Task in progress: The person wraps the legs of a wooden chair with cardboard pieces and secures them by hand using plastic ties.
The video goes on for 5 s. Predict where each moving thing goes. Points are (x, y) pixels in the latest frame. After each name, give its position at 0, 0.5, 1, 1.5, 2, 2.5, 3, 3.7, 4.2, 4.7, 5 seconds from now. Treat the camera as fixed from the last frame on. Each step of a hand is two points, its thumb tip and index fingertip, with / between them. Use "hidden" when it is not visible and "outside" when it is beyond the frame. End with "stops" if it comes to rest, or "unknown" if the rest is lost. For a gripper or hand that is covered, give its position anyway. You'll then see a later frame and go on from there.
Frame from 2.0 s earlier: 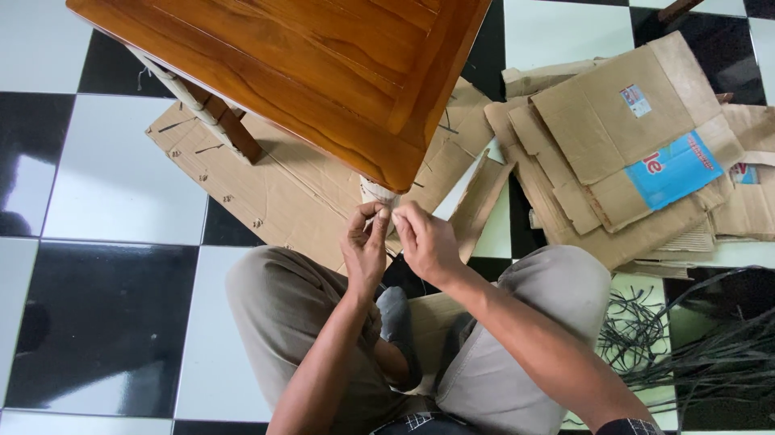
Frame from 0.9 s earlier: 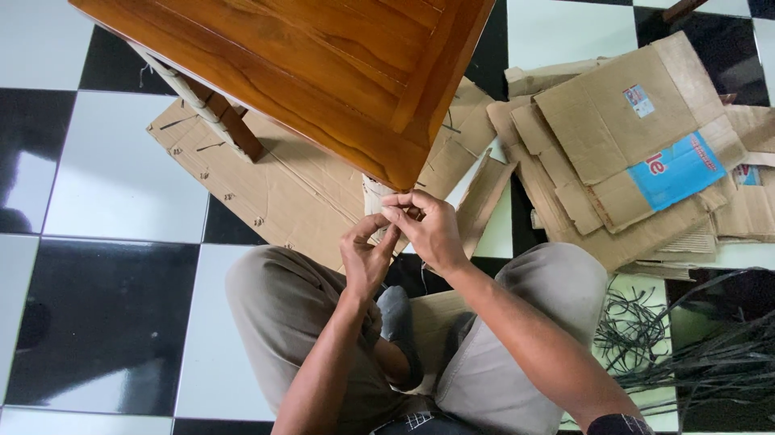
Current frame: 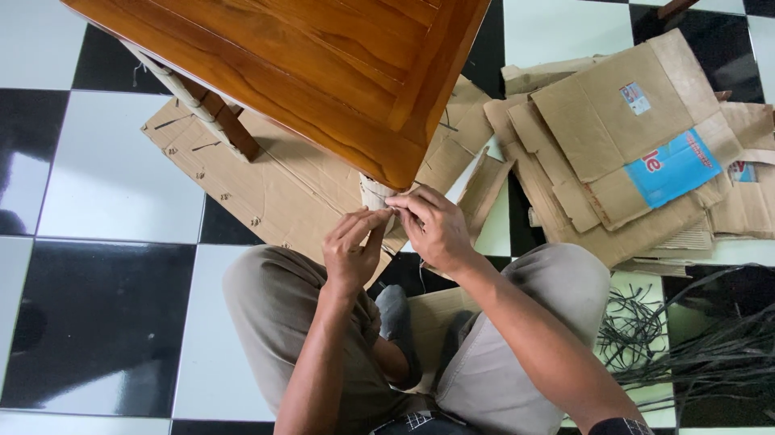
left hand: (385, 216)/(390, 216) (369, 204)/(383, 206) (387, 213)/(385, 205) (394, 215)/(391, 208) (389, 217)/(386, 209) (376, 208)/(373, 209) (375, 207)/(375, 210) (391, 217)/(388, 222) (406, 220)/(402, 221) (399, 224)/(397, 219) (396, 223)/(400, 221)
right hand: (396, 204)/(385, 202) (394, 206)/(394, 206) (395, 205)/(396, 205) (395, 209)/(392, 210) (396, 208)/(393, 209) (411, 201)/(412, 200) (413, 191)/(418, 193) (417, 205)/(421, 204) (410, 226)/(407, 223) (397, 208)/(399, 205) (398, 201)/(392, 199)

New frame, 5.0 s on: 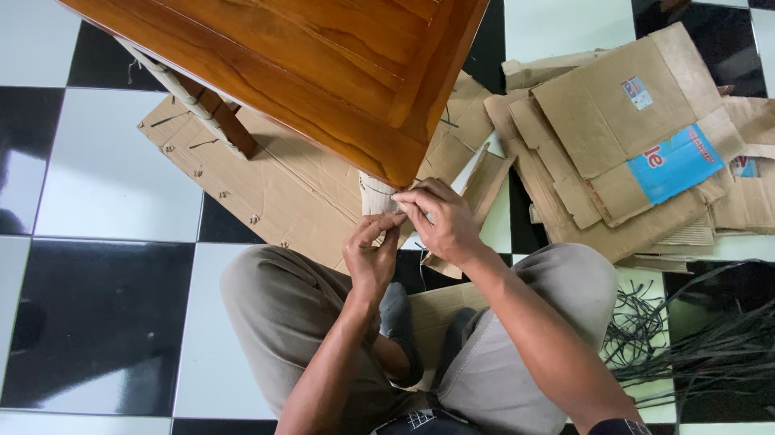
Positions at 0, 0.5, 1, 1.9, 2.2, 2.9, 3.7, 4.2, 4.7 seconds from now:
left hand: (399, 222)/(402, 220) (389, 212)/(387, 202) (388, 200)/(395, 198) (393, 197)/(394, 199) (394, 197)/(394, 197) (391, 196)/(392, 196) (393, 200)/(392, 199) (389, 200)/(389, 199) (384, 197)/(385, 196)
right hand: (401, 199)/(395, 198) (399, 198)/(394, 197) (404, 199)/(395, 199) (405, 194)/(406, 198) (404, 195)/(398, 192) (403, 200)/(402, 199) (404, 202)/(400, 200) (418, 192)/(414, 192) (421, 198)/(422, 201)

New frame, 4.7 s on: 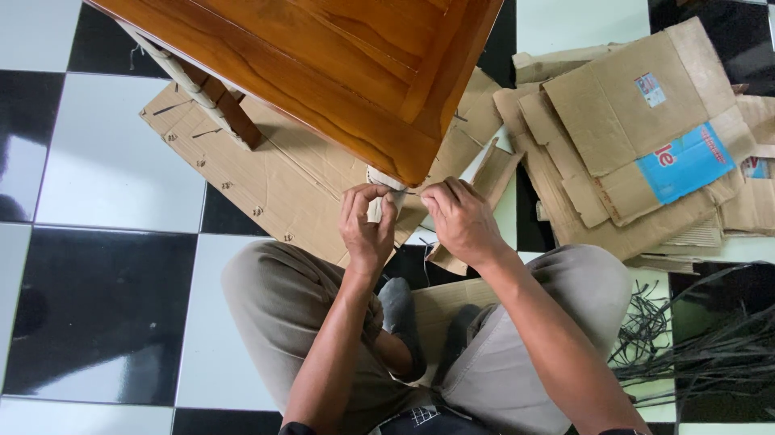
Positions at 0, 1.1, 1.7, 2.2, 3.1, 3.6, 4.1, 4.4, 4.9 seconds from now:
black plastic tie: hidden hidden hidden hidden (514, 310) (508, 274) (519, 278) (523, 282) (501, 274)
left hand: (387, 194)/(388, 194) (408, 210)/(408, 214) (480, 248)/(473, 252) (496, 302)/(490, 302) (483, 308)/(480, 304) (492, 271)/(495, 276) (496, 251)/(499, 252) (514, 274)/(507, 281) (497, 258)/(496, 263)
right hand: (424, 196)/(425, 198) (431, 234)/(436, 238) (481, 281)/(483, 282) (503, 320)/(499, 320) (535, 321)/(547, 311) (496, 308)/(491, 299) (547, 306)/(542, 306) (540, 289)/(540, 280) (507, 285)/(507, 289)

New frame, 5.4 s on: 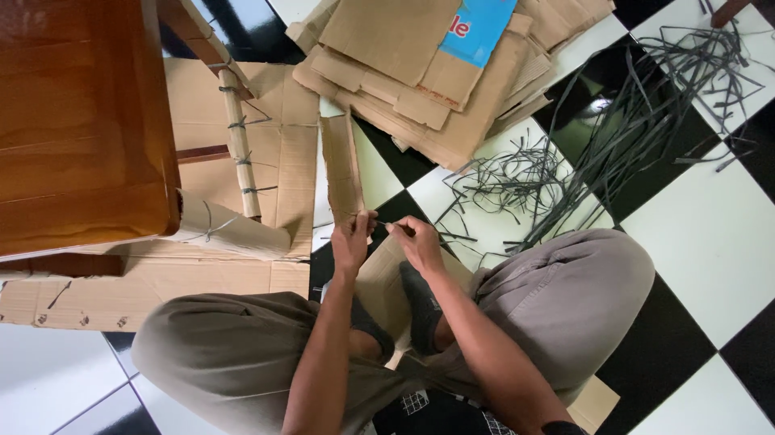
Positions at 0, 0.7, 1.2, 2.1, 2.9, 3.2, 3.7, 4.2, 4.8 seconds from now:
black plastic tie: (381, 222) (345, 209) (270, 198) (204, 224) (255, 215) (251, 216) (257, 230) (263, 233) (272, 241)
left hand: (366, 212)/(375, 216) (282, 234)/(249, 244) (258, 234)/(223, 223) (189, 241)/(198, 233) (249, 234)/(259, 236) (239, 236)/(254, 232) (245, 240)/(255, 229) (253, 236)/(251, 226) (258, 243)/(259, 247)
right hand: (391, 225)/(393, 231) (363, 217)/(365, 226) (283, 181)/(286, 184) (248, 189)/(257, 193) (265, 221)/(269, 223) (264, 222)/(266, 224) (264, 230)/(264, 231) (284, 240)/(282, 242) (275, 232)/(273, 233)

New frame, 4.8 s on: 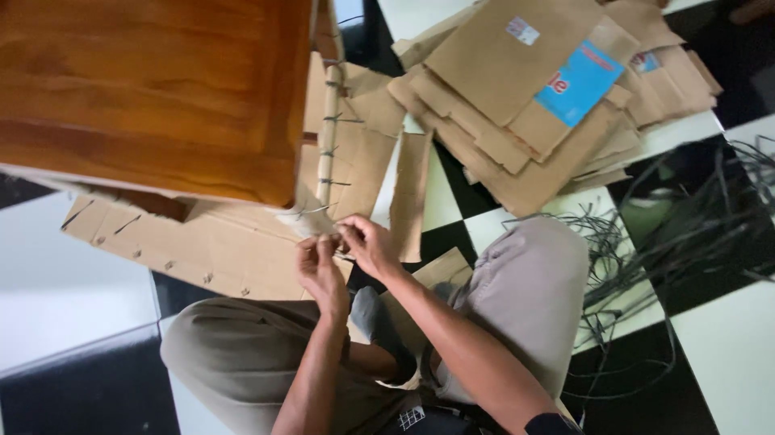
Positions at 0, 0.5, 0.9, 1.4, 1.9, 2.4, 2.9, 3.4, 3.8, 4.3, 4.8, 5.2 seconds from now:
black plastic tie: (335, 236) (339, 233) (335, 233) (322, 240) (313, 237) (316, 230) (317, 229) (321, 230) (318, 222) (329, 231) stops
left hand: (323, 235)/(324, 239) (339, 232)/(337, 236) (338, 236)/(337, 239) (329, 249)/(335, 248) (313, 247)/(312, 240) (310, 236)/(315, 227) (327, 242)/(319, 228) (320, 240)/(314, 238) (305, 240)/(304, 239) (329, 241)/(326, 242) (336, 241)/(335, 241) (334, 248)/(335, 238)
right hand: (340, 228)/(337, 228) (345, 239)/(342, 240) (347, 239)/(343, 237) (321, 236)/(317, 232) (319, 239)/(315, 240) (321, 233)/(323, 235) (325, 234)/(319, 234) (337, 223)/(332, 222) (339, 212)/(344, 210) (347, 231)/(351, 229) (338, 228)/(338, 225) (333, 228)/(335, 227)

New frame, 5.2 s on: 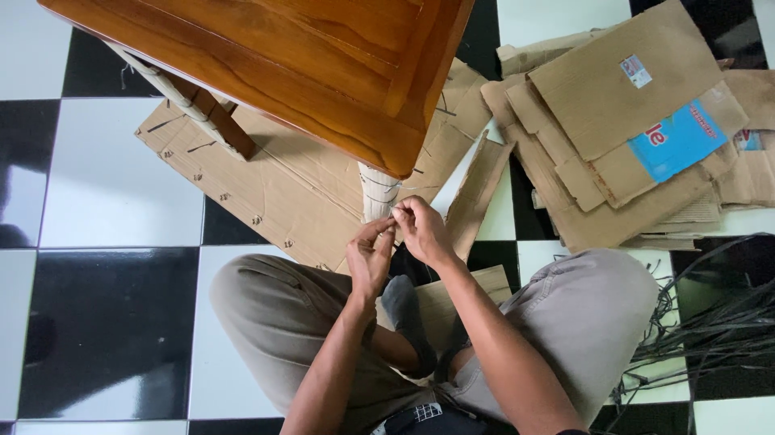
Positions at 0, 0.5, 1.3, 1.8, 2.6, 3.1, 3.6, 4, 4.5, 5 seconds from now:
left hand: (392, 232)/(397, 223) (389, 233)/(390, 225) (363, 210)/(381, 208) (385, 210)/(386, 213) (387, 211)/(389, 211) (384, 214)/(384, 214) (384, 212)/(385, 209) (376, 210)/(377, 209) (371, 204)/(372, 203) (381, 203)/(378, 206)

